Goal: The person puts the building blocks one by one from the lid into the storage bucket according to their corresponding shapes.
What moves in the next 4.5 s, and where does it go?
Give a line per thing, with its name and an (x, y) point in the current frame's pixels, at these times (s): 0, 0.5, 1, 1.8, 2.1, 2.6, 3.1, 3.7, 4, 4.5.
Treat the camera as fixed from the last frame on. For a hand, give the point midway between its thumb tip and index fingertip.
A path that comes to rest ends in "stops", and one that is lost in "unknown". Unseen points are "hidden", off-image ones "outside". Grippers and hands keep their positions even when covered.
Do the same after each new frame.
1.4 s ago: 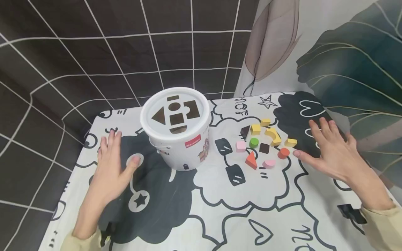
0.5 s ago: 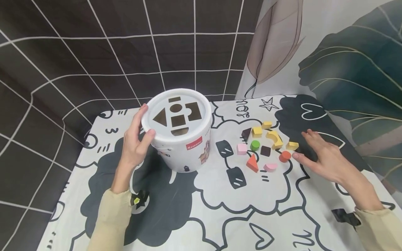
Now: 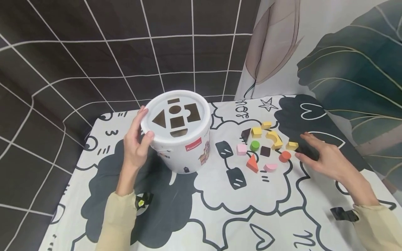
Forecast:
small yellow rectangular block: (292, 146) (292, 146) (292, 146) (292, 146) (292, 141) (277, 116) (246, 100) (219, 91) (206, 89) (187, 89)
right hand: (303, 146) (306, 143) (301, 143) (301, 146) (302, 141) (286, 116) (255, 99) (227, 89) (214, 86) (195, 86)

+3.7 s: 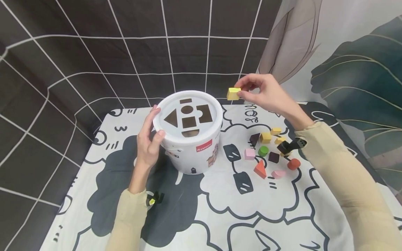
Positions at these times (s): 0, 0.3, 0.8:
small yellow rectangular block: (234, 93) (221, 91) (202, 90)
right hand: (241, 92) (228, 88) (208, 87)

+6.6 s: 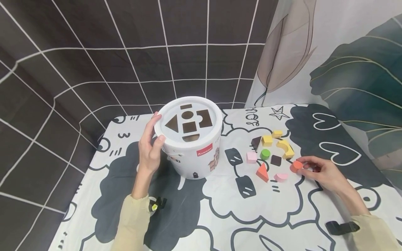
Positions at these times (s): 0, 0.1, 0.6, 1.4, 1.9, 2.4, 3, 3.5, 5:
orange cylinder block: (296, 167) (296, 167) (300, 160) (289, 142) (273, 127) (260, 118) (239, 107) (225, 103) (187, 111)
right hand: (303, 167) (303, 166) (307, 161) (295, 142) (278, 126) (266, 117) (244, 106) (229, 101) (192, 108)

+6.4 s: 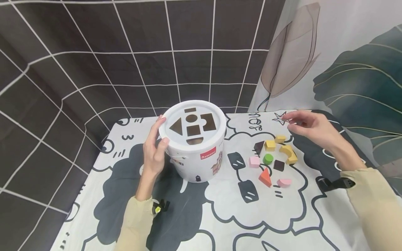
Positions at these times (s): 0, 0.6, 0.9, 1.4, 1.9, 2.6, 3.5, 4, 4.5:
yellow arch block: (290, 154) (290, 154) (290, 154) (290, 154) (290, 154) (290, 154) (293, 151) (290, 141) (283, 129)
right hand: (289, 123) (308, 140) (303, 147) (299, 152) (297, 154) (295, 154) (297, 151) (296, 141) (288, 129)

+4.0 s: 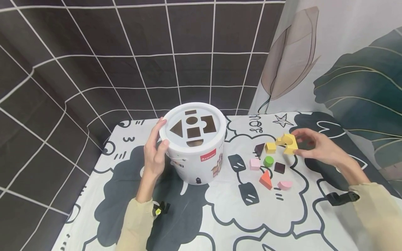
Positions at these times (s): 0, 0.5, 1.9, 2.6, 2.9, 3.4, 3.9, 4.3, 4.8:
yellow arch block: (290, 144) (283, 131) (245, 116) (222, 115) (215, 116) (211, 119) hidden hidden hidden
right hand: (296, 143) (288, 131) (251, 115) (228, 113) (221, 114) (216, 117) (218, 116) (236, 111) (268, 115)

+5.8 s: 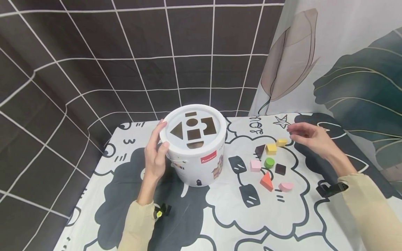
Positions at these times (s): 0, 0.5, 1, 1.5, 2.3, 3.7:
right hand: (293, 133) (294, 137) (292, 138) (291, 139) (288, 141) (289, 138)

